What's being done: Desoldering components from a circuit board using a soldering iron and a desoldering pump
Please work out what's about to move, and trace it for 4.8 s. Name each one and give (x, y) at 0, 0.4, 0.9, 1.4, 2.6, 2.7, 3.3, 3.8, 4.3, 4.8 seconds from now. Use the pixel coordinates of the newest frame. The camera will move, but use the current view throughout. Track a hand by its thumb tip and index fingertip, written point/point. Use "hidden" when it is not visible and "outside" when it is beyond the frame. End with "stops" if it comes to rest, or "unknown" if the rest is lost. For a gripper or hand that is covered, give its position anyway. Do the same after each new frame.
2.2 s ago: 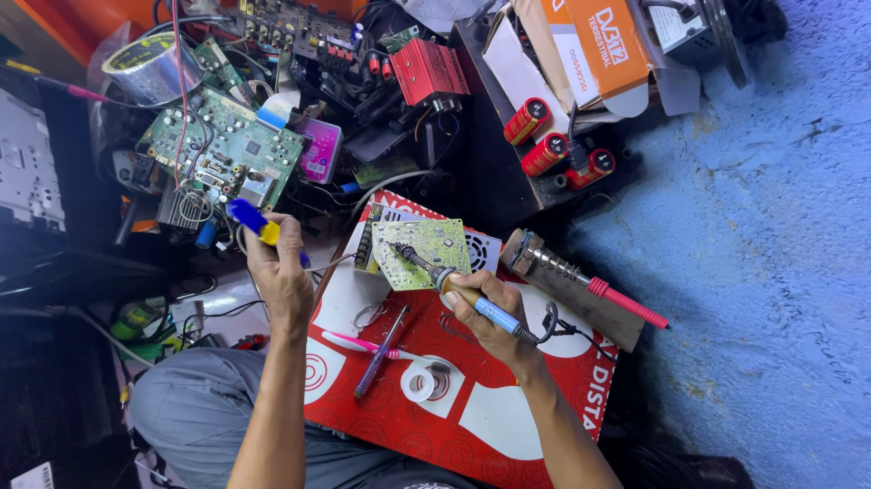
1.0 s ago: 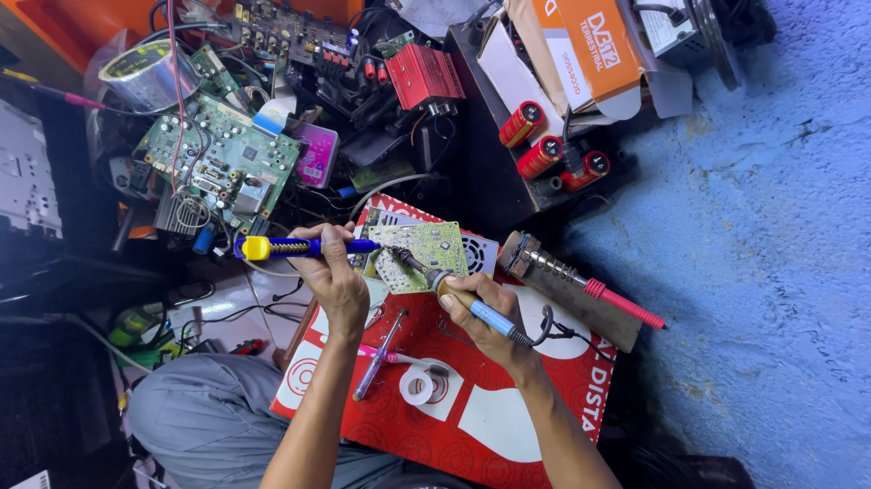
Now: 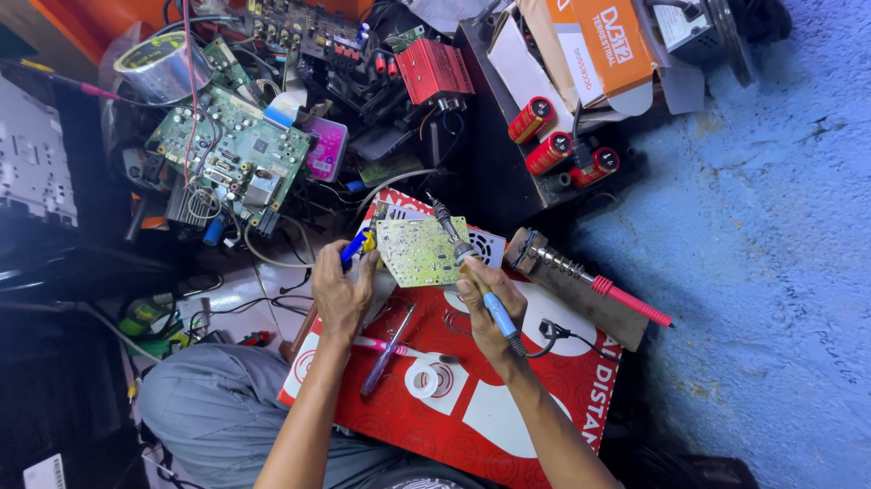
soldering iron with blue and orange handle: (475, 269) (469, 257) (458, 233) (443, 215) (442, 227) (441, 227) (442, 219) stops
right hand: (459, 281)/(462, 261) (447, 266)/(452, 251) (433, 248)/(436, 235) (409, 258)/(430, 233) (401, 272)/(424, 242) (401, 270)/(423, 240) (403, 266)/(426, 232) stops

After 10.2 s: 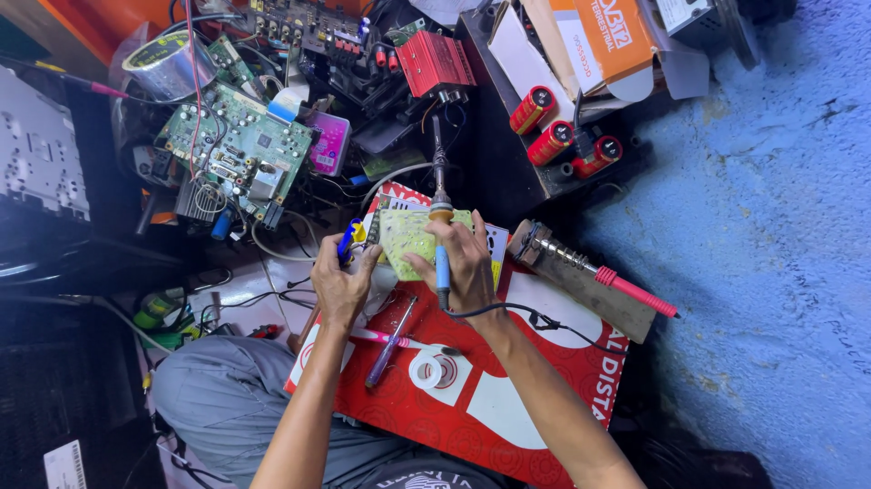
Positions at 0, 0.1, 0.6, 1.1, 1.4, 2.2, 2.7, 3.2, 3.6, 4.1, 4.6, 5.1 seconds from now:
soldering iron with blue and orange handle: (441, 216) (438, 223) (432, 225) (471, 213) (475, 212) (483, 231) (481, 231) (479, 224) (482, 223) (489, 221) (487, 227) (492, 239)
blue and yellow desoldering pump: (348, 240) (351, 239) (348, 231) (351, 233) (352, 235) (302, 252) (308, 254) (368, 266) (367, 269) (365, 271) (366, 272) (374, 284)
left hand: (381, 245)/(352, 240) (384, 246)/(353, 240) (388, 240)/(353, 236) (390, 246)/(353, 237) (389, 247)/(353, 237) (294, 241)/(322, 258) (320, 255)/(317, 242) (410, 277)/(388, 239) (409, 281)/(390, 247) (392, 272)/(389, 243) (394, 272)/(390, 243) (400, 280)/(390, 251)
right hand: (405, 253)/(425, 230) (408, 255)/(423, 240) (403, 258)/(416, 240) (473, 221)/(477, 207) (488, 216)/(483, 208) (501, 232)/(490, 223) (499, 232)/(487, 223) (479, 226)/(479, 217) (495, 217)/(482, 214) (508, 219)/(490, 211) (493, 219)/(490, 220) (506, 235)/(497, 241)

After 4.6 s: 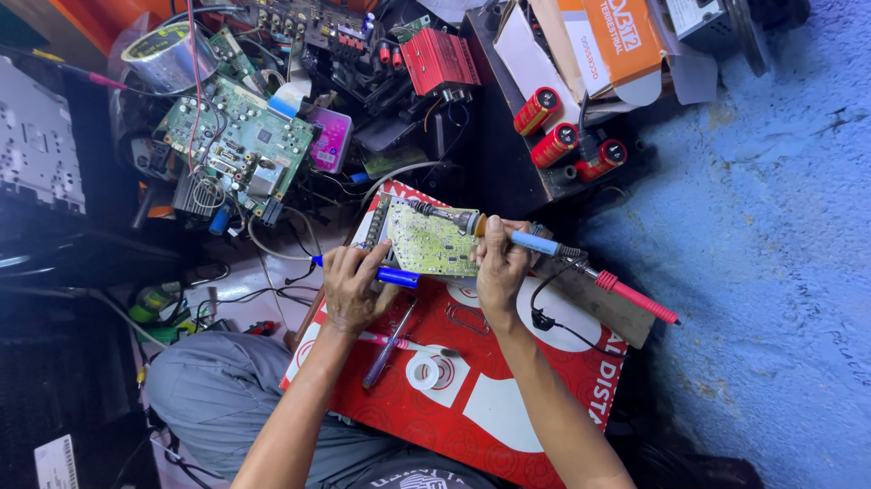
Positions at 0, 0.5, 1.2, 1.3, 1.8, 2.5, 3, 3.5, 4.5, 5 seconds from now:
soldering iron with blue and orange handle: (489, 228) (493, 241) (492, 263) (493, 265) (489, 259) (494, 254) (492, 256) (480, 266) (484, 275) (482, 275)
blue and yellow desoldering pump: (366, 270) (374, 283) (383, 303) (383, 302) (385, 299) (382, 290) (383, 287) (376, 292) stops
yellow-green circuit board: (433, 240) (434, 247) (438, 262) (438, 263) (438, 261) (435, 258) stops
left hand: (394, 271)/(390, 242) (400, 280)/(390, 251) (423, 305)/(396, 266) (417, 308)/(394, 264) (420, 304)/(403, 258) (423, 295)/(403, 252) (424, 293)/(403, 251) (416, 304)/(401, 256) stops
right hand: (496, 220)/(492, 222) (508, 237)/(499, 243) (500, 262)/(493, 259) (502, 266)/(494, 259) (499, 259)/(492, 251) (503, 259)/(498, 246) (500, 258)/(494, 248) (490, 271)/(484, 261) (494, 272)/(484, 267) (486, 270)/(483, 266)

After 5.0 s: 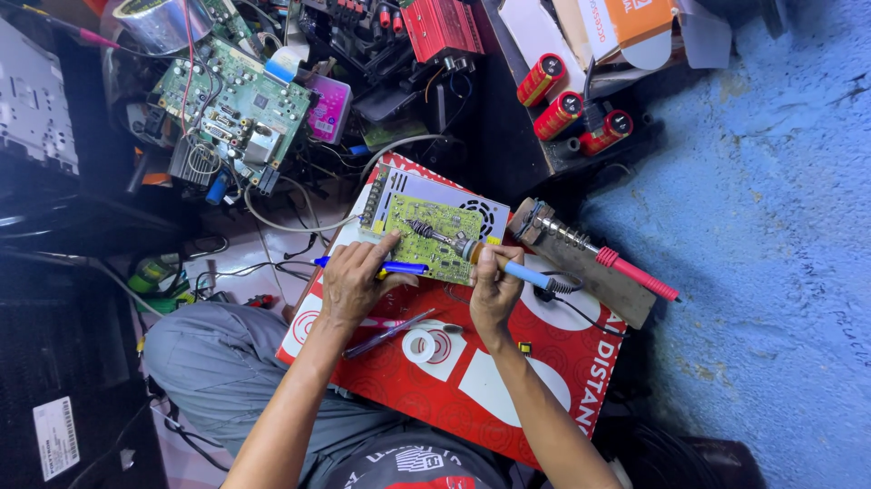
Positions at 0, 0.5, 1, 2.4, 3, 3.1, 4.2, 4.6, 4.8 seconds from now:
soldering iron with blue and orange handle: (483, 255) (482, 255) (482, 258) (493, 236) (492, 237) (492, 235) (495, 245) stops
right hand: (487, 250)/(484, 247) (476, 249)/(480, 246) (475, 254)/(483, 253) (479, 227)/(485, 229) (480, 228)/(485, 227) (481, 227)/(487, 227) (485, 234)/(490, 232) (495, 239)/(496, 242) (498, 241)/(497, 244)

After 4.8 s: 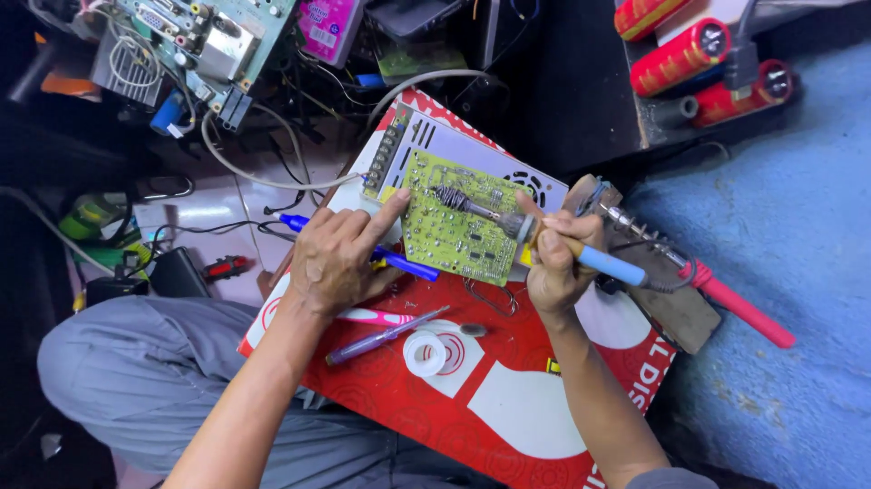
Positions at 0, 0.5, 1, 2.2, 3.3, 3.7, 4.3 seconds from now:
soldering iron with blue and orange handle: (547, 236) (557, 214) (566, 213) (557, 210) stops
right hand: (554, 227)/(550, 230) (560, 206)/(558, 199) (580, 202)/(569, 194) (576, 196)/(560, 194) (566, 200)/(556, 198) stops

